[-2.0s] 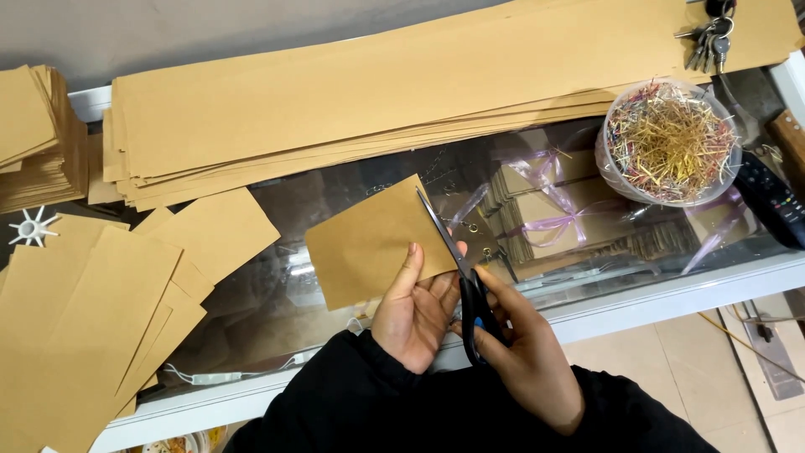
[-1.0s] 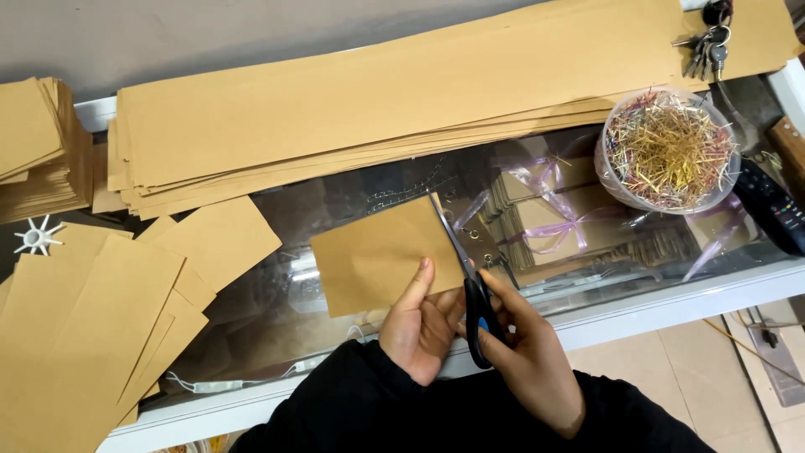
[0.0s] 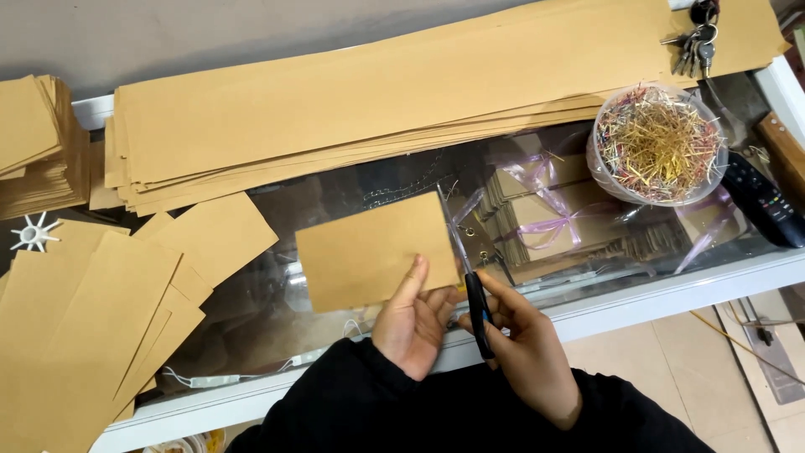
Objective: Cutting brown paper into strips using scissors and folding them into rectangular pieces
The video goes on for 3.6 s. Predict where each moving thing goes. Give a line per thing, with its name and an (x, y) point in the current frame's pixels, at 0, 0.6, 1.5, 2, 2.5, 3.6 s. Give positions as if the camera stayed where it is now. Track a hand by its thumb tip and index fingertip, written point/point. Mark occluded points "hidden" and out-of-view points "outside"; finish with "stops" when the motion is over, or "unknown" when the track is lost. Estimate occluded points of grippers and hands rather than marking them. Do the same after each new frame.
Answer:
black and blue scissors: (470, 277) (484, 297) (541, 246) (538, 229) (542, 251) (550, 214)
small brown paper rectangle: (377, 253) (139, 282) (174, 295) stops
left hand: (420, 255)/(437, 257) (204, 258)/(202, 252) (336, 268)/(344, 256) (344, 276)/(356, 266) (334, 280)/(346, 270) (335, 268)/(345, 259)
right hand: (469, 321)/(476, 274) (494, 320)/(480, 287) (534, 263)/(535, 247) (530, 240)/(534, 220) (537, 266)/(535, 242) (560, 257)/(557, 221)

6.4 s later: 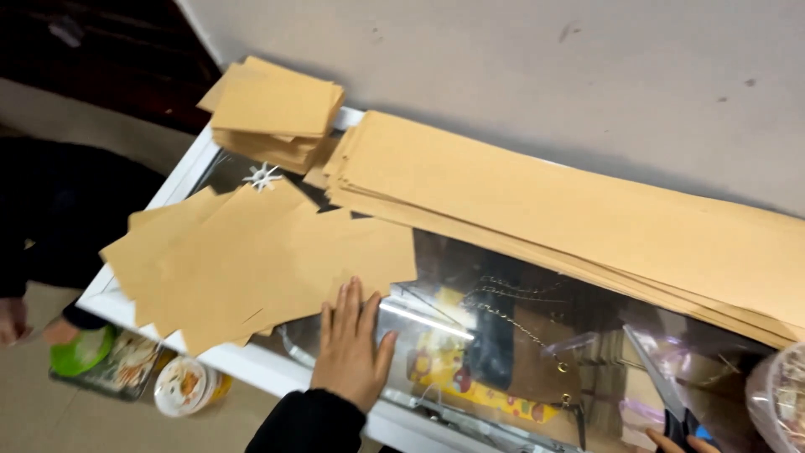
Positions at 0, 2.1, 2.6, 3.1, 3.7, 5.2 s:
long brown paper strip: (566, 216) (512, 185) (391, 223) (419, 274) stops
left hand: (392, 332)/(378, 293) (302, 132)/(302, 143) (314, 72)/(329, 86) (502, 348)/(508, 342) (492, 378)/(498, 364) (499, 386)/(510, 370)

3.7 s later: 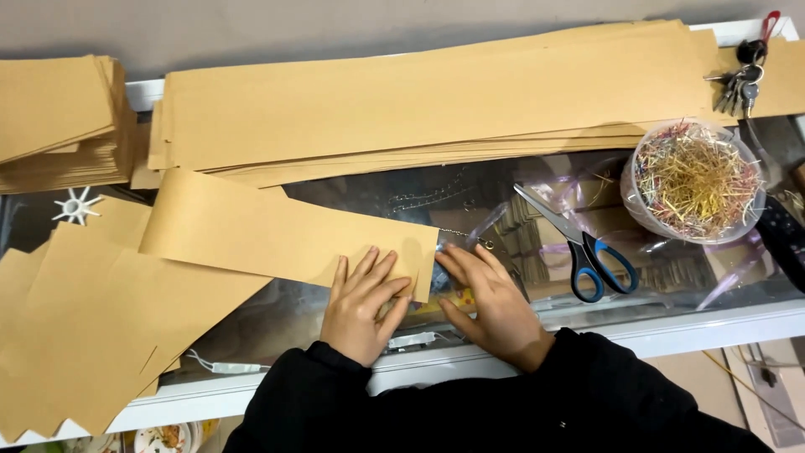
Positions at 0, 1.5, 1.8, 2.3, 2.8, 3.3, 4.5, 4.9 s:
long brown paper strip: (289, 237) (295, 233) (296, 234) (295, 235) (295, 236) (333, 262) (385, 262) (382, 262)
left hand: (408, 296)/(409, 281) (418, 300)/(423, 281) (418, 300)/(423, 282) (418, 300)/(425, 283) (417, 301)/(427, 284) (452, 312)/(466, 279) (316, 276)/(258, 238) (317, 273)/(258, 237)
right hand: (442, 301)/(441, 252) (444, 295)/(439, 251) (444, 295)/(439, 251) (442, 294)/(440, 249) (442, 294)/(439, 250) (465, 292)/(458, 256) (502, 286)/(497, 251) (504, 283)/(497, 252)

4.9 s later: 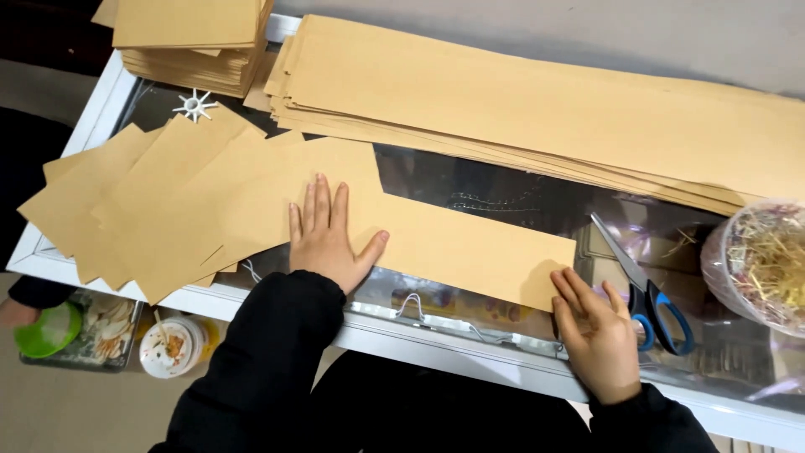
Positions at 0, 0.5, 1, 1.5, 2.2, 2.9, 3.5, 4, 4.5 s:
long brown paper strip: (440, 245) (477, 274) (493, 260) (492, 260) (494, 260) (488, 268) (493, 281) (490, 288) (471, 285)
left hand: (383, 232)/(340, 182) (434, 274)/(396, 224) (377, 245)/(349, 200) (473, 268)/(461, 218) (435, 247)/(401, 192) (409, 268)/(379, 217) (375, 284)/(377, 235) (373, 302)/(375, 230) (368, 297)/(371, 227)
right hand: (558, 302)/(560, 270) (472, 299)/(485, 255) (506, 295)/(529, 244) (505, 298)/(528, 246) (509, 293)/(535, 245) (582, 299)/(609, 262) (579, 308)/(599, 275) (393, 289)/(390, 288) (356, 269)/(355, 268)

